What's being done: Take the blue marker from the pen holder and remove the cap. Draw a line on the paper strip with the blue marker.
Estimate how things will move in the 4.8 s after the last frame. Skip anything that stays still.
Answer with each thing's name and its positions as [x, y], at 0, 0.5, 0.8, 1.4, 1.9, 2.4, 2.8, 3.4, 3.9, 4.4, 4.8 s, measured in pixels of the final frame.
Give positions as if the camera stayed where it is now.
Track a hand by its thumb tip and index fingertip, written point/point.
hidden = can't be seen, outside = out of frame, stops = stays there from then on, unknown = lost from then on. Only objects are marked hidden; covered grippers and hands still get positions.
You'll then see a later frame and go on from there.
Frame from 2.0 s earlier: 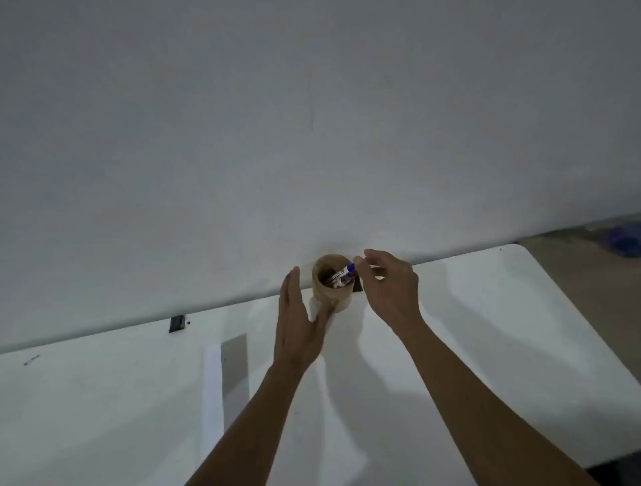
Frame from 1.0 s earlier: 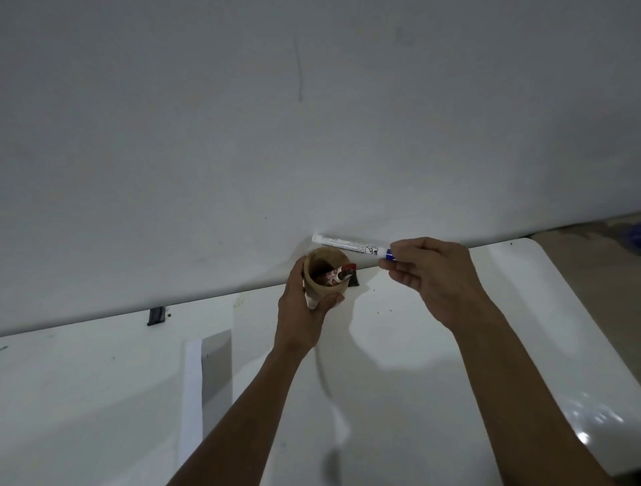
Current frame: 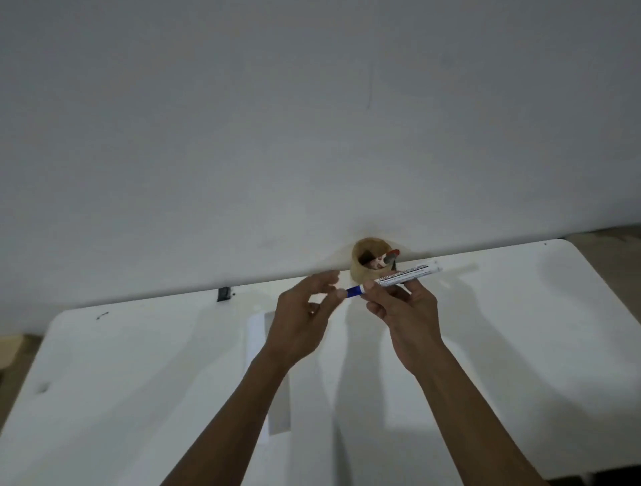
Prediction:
blue marker with white barrel: [401, 278] [303, 311] [281, 310] [290, 310] [301, 313] [284, 314] [282, 314] [279, 314] [279, 316] [284, 309] [285, 312]
blue marker cap: [353, 292] [235, 351] [196, 350] [205, 340] stops
left hand: [340, 290]/[337, 274] [233, 351]/[233, 368] [198, 351]/[194, 351] [205, 347]/[201, 333] [256, 364]/[256, 348] [259, 369]/[254, 347] [257, 369]/[252, 344] [258, 370]/[247, 343] [258, 369]/[247, 343] [257, 369]/[249, 348] [239, 358]/[232, 344]
right hand: [367, 282]/[375, 273] [279, 317]/[278, 317] [261, 314]/[261, 314] [268, 313]/[273, 311] [274, 317]/[285, 313] [260, 320]/[265, 317] [256, 320]/[266, 319] [253, 319]/[264, 319] [254, 323]/[265, 323] [258, 312]/[266, 310] [254, 313]/[262, 312]

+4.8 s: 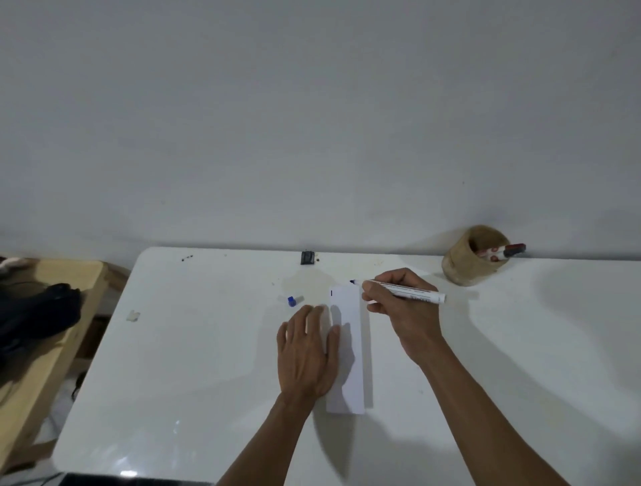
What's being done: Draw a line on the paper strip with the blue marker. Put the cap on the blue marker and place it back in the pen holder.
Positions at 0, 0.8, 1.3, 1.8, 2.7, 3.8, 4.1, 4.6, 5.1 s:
blue marker with white barrel: [403, 292] [361, 295] [351, 312] [408, 327] [557, 217] [494, 247] stops
blue marker cap: [291, 301] [296, 283] [295, 302] [350, 315] [622, 190] [520, 240] [519, 241] [517, 244] [516, 248]
red marker with white barrel: [493, 253] [493, 253] [493, 253] [493, 253] [493, 253] hidden hidden [491, 251] [587, 227]
red marker cap: [515, 248] [515, 248] [515, 248] [515, 248] [515, 248] hidden hidden hidden outside
left hand: [332, 327]/[320, 311] [287, 276]/[297, 279] [286, 295]/[300, 296] [345, 310]/[349, 302] [495, 273]/[459, 233] [499, 273]/[487, 236] [499, 273]/[483, 236] [492, 269]/[475, 239] [493, 277]/[483, 235]
right hand: [365, 286]/[377, 287] [318, 289]/[329, 292] [302, 307]/[314, 311] [360, 319]/[373, 320] [587, 206]/[630, 178] [526, 238]/[515, 249] [524, 239]/[518, 251] [525, 237]/[518, 241] outside

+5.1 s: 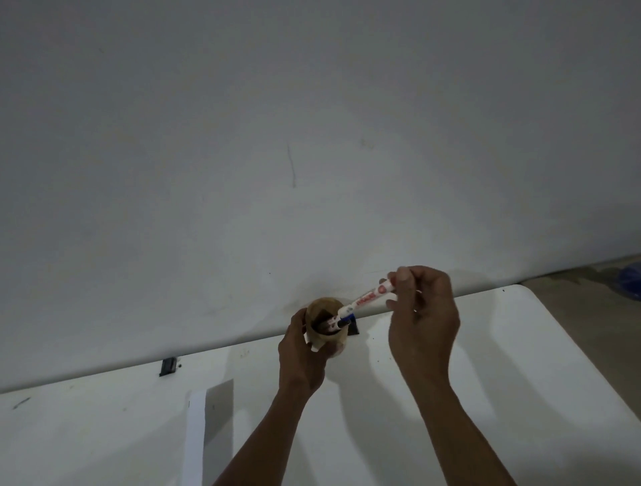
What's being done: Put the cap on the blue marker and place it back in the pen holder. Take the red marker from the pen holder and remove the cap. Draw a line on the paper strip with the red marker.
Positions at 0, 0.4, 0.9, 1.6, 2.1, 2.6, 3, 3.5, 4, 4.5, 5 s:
red marker with white barrel: [367, 298] [350, 399] [167, 421] [142, 433] [207, 406] [239, 395] [242, 392] [235, 397] stops
red marker cap: [399, 282] [289, 336] [154, 402] [102, 424] [120, 418] [134, 413] [144, 410] stops
left hand: [336, 348]/[317, 310] [295, 345]/[282, 329] [128, 401]/[145, 407] [81, 416]/[97, 432] [119, 406]/[121, 413] [146, 408]/[134, 394] [181, 453]/[181, 428] [192, 462]/[187, 426] stops
right hand: [406, 271]/[403, 275] [331, 334]/[335, 332] [146, 430]/[163, 417] [91, 436]/[87, 435] [169, 420]/[176, 403] [211, 397]/[212, 392] [212, 394]/[215, 390] [199, 405]/[206, 400] [205, 399]/[216, 401] [204, 399]/[217, 401] [200, 403]/[217, 402]

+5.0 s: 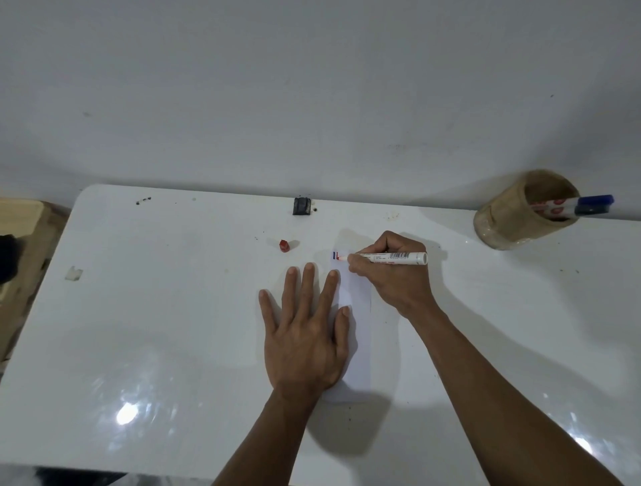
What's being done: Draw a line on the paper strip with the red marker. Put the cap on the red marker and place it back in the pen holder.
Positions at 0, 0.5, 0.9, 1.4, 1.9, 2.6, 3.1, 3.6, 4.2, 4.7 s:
red marker with white barrel: [387, 259] [408, 254] [423, 267] [400, 268] [357, 260] [363, 301] [377, 287] [594, 252] [628, 177] [567, 200]
red marker cap: [284, 246] [284, 246] [284, 246] [272, 241] [248, 230] [255, 283] [303, 254] outside outside [605, 192]
left hand: [340, 312]/[328, 274] [339, 310]/[328, 274] [319, 289]/[305, 269] [282, 249]/[285, 248] [238, 212]/[265, 237] [255, 266]/[286, 284] [294, 234]/[314, 243] [596, 174]/[589, 171] [570, 236]/[571, 182] [572, 236]/[559, 182]
right hand: [352, 255]/[366, 261] [367, 251]/[383, 248] [374, 264]/[389, 261] [355, 262]/[368, 261] [288, 245]/[307, 254] [283, 286]/[300, 296] [386, 298]/[398, 299] [609, 239]/outside outside [619, 180]/[605, 192]

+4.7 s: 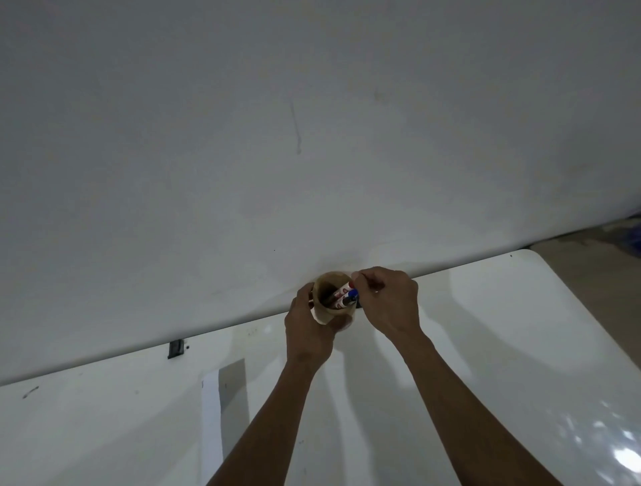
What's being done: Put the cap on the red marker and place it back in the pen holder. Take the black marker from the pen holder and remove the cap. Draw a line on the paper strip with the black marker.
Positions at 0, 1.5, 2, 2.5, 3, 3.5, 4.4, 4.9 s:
black marker with white barrel: hidden [266, 423] outside [176, 436] [260, 374] [244, 392] [240, 375] [243, 374]
black marker cap: hidden [232, 369] [97, 479] [110, 468] [98, 436] [154, 404] [166, 415] [168, 423]
left hand: [351, 317]/[327, 284] [196, 369]/[212, 366] [89, 470]/[105, 481] [107, 468]/[130, 459] [94, 440]/[98, 437] [155, 406]/[158, 405] [208, 430]/[204, 408] [211, 435]/[205, 409]
right hand: [358, 274]/[357, 282] [233, 385]/[238, 378] outside [145, 448]/[144, 444] [239, 369]/[237, 380] [212, 393]/[218, 389] [211, 386]/[213, 378] [215, 385]/[218, 377]

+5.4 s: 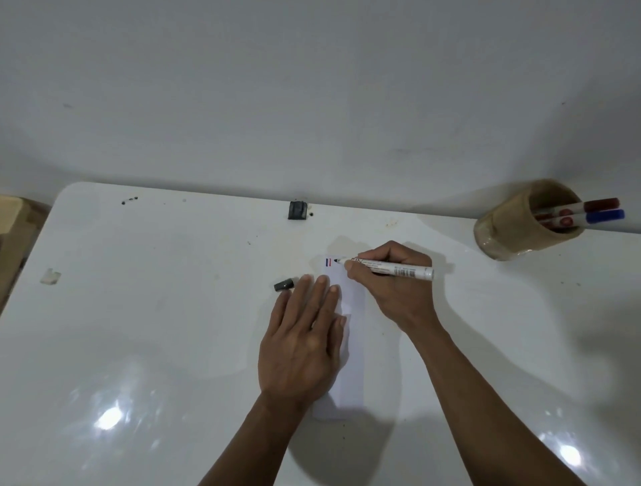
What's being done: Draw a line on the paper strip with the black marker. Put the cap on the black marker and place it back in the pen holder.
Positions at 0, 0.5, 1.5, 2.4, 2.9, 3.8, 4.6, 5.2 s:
black marker with white barrel: [389, 269] [386, 267] [400, 264] [403, 293] [348, 279] [376, 304] [628, 259] outside
black marker cap: [283, 285] [284, 282] [284, 282] [269, 278] [233, 268] [281, 292] outside outside
left hand: [337, 318]/[330, 287] [337, 317]/[330, 286] [334, 317]/[327, 290] [275, 287]/[280, 285] [221, 281]/[233, 266] [270, 290]/[287, 278] outside [573, 252]/[552, 193]
right hand: [351, 262]/[361, 264] [347, 262]/[357, 264] [359, 259]/[370, 264] [348, 284]/[356, 268] [276, 260]/[299, 272] [306, 285]/[311, 292] [623, 240]/outside outside

